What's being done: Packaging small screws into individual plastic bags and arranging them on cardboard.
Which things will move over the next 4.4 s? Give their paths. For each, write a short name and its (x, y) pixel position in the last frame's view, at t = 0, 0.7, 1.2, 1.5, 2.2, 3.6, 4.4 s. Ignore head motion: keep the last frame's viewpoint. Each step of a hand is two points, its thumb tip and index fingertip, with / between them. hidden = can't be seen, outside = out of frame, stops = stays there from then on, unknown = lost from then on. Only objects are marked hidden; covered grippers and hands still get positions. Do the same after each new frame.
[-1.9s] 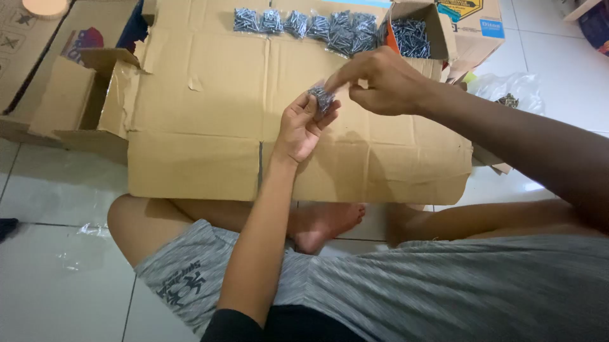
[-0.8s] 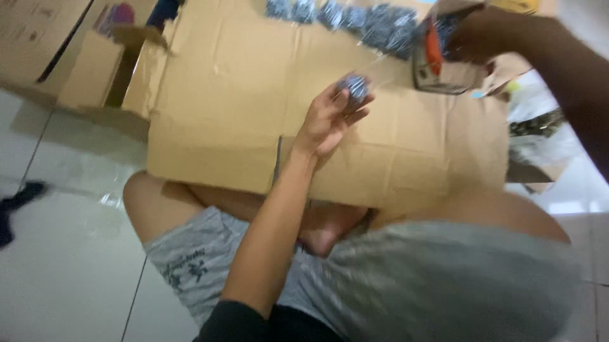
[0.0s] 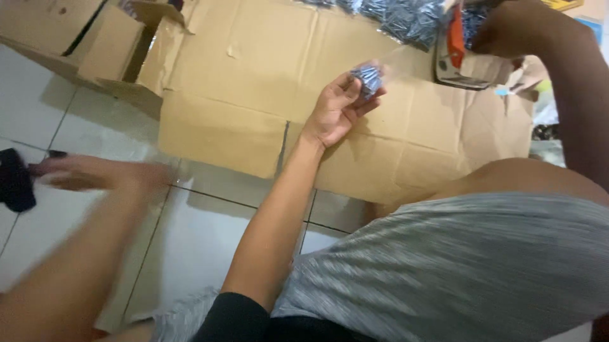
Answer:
small clear plastic bag of screws: (367, 80) (363, 80) (362, 83) (361, 81) (353, 79) (345, 72) (359, 85)
left hand: (358, 83)/(372, 64) (356, 84)/(367, 64) (353, 85)/(368, 67) (353, 83)/(367, 66) (348, 80)/(361, 67) (336, 77)/(346, 56) (359, 94)/(365, 67)
right hand: (476, 49)/(492, 50) (437, 19)/(433, 20) (405, 53)/(399, 58) (402, 71)/(391, 58) (378, 71)/(353, 70) (479, 51)/(472, 40) (479, 46)/(473, 28)

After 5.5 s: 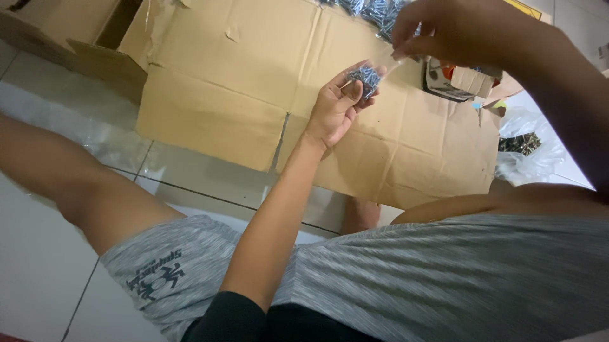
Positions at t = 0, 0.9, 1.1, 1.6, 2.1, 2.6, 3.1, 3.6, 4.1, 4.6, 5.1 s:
small clear plastic bag of screws: (364, 81) (363, 79) (364, 80) (363, 79) (364, 76) (363, 76) (364, 80) (359, 75) (335, 45) (340, 51) (350, 64)
left hand: (361, 84)/(368, 63) (353, 78)/(361, 75) (353, 76)/(364, 72) (356, 77)/(364, 66) (360, 80)/(363, 58) (358, 79)/(362, 61) (362, 81)/(368, 68) (353, 77)/(361, 66) (326, 51)/(332, 43) (337, 57)/(340, 45) (349, 73)/(352, 49)
right hand: (402, 50)/(401, 52) (383, 61)/(369, 65) (383, 68)/(371, 68) (384, 63)/(375, 63) (389, 69)/(382, 58) (384, 81)/(375, 66) (384, 85)/(371, 67) (392, 53)/(377, 41) (468, 56)/(460, 49) (463, 47)/(453, 45) (460, 46)/(461, 55)

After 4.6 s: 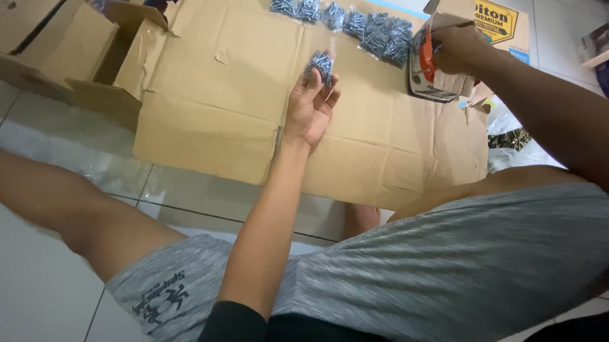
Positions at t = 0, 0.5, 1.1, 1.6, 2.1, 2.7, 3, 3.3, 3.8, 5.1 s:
small clear plastic bag of screws: (321, 66) (331, 78) (333, 82) stops
left hand: (318, 72)/(320, 61) (330, 87)/(332, 63) (338, 92)/(335, 66) (336, 91)/(331, 65) (335, 90)/(331, 64) (336, 89)/(333, 66) (334, 87)/(332, 65) stops
right hand: (440, 52)/(431, 52) (437, 51)/(439, 61) (396, 27)/(389, 25) (385, 39)/(380, 39) (364, 55)/(366, 52) (351, 79)/(344, 77) (342, 79)/(334, 73) (345, 75)/(338, 69) (355, 76)/(350, 67) (352, 85)/(344, 80)

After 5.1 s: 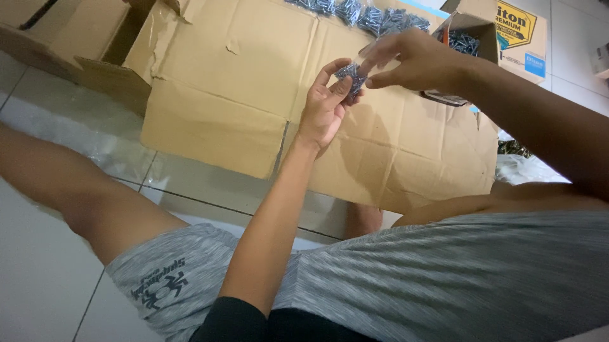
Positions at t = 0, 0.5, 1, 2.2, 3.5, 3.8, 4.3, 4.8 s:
right hand: (368, 82)/(360, 77) (362, 82)/(353, 82) (368, 86)/(361, 81) (373, 95)/(348, 68) (374, 83)/(363, 69) (369, 78)/(360, 71) (372, 79)/(354, 64) (370, 88)/(355, 71)

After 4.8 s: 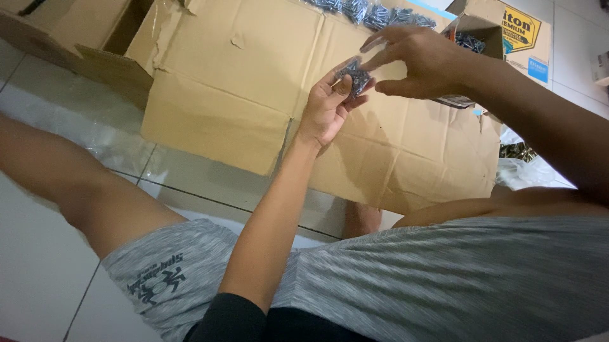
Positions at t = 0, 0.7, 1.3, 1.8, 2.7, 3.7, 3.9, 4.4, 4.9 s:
small clear plastic bag of screws: (355, 78) (335, 62) (340, 67) (351, 74) (358, 78) (357, 78) (358, 78) (355, 78) (339, 63)
left hand: (349, 78)/(357, 56) (327, 64)/(337, 48) (333, 68)/(340, 52) (347, 79)/(354, 56) (351, 80)/(358, 61) (351, 80)/(358, 62) (351, 79)/(358, 61) (350, 79)/(357, 60) (330, 68)/(338, 50)
right hand: (378, 87)/(362, 70) (477, 44)/(466, 40) (465, 78)/(469, 69) unknown

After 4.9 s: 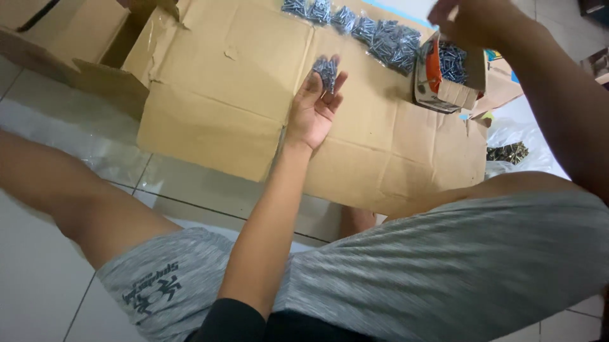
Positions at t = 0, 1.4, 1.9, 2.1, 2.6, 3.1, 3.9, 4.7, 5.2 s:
small clear plastic bag of screws: (325, 72) (337, 81) stops
left hand: (317, 76)/(325, 60) (332, 88)/(339, 66) (334, 88)/(340, 68) stops
right hand: (444, 32)/(437, 36) (434, 27)/(439, 24) (374, 53)/(370, 50) (367, 64)/(364, 62) (355, 71)/(356, 68) (356, 74)/(351, 76) (353, 62)/(346, 66) (349, 68)/(349, 69) (350, 68)/(351, 70)

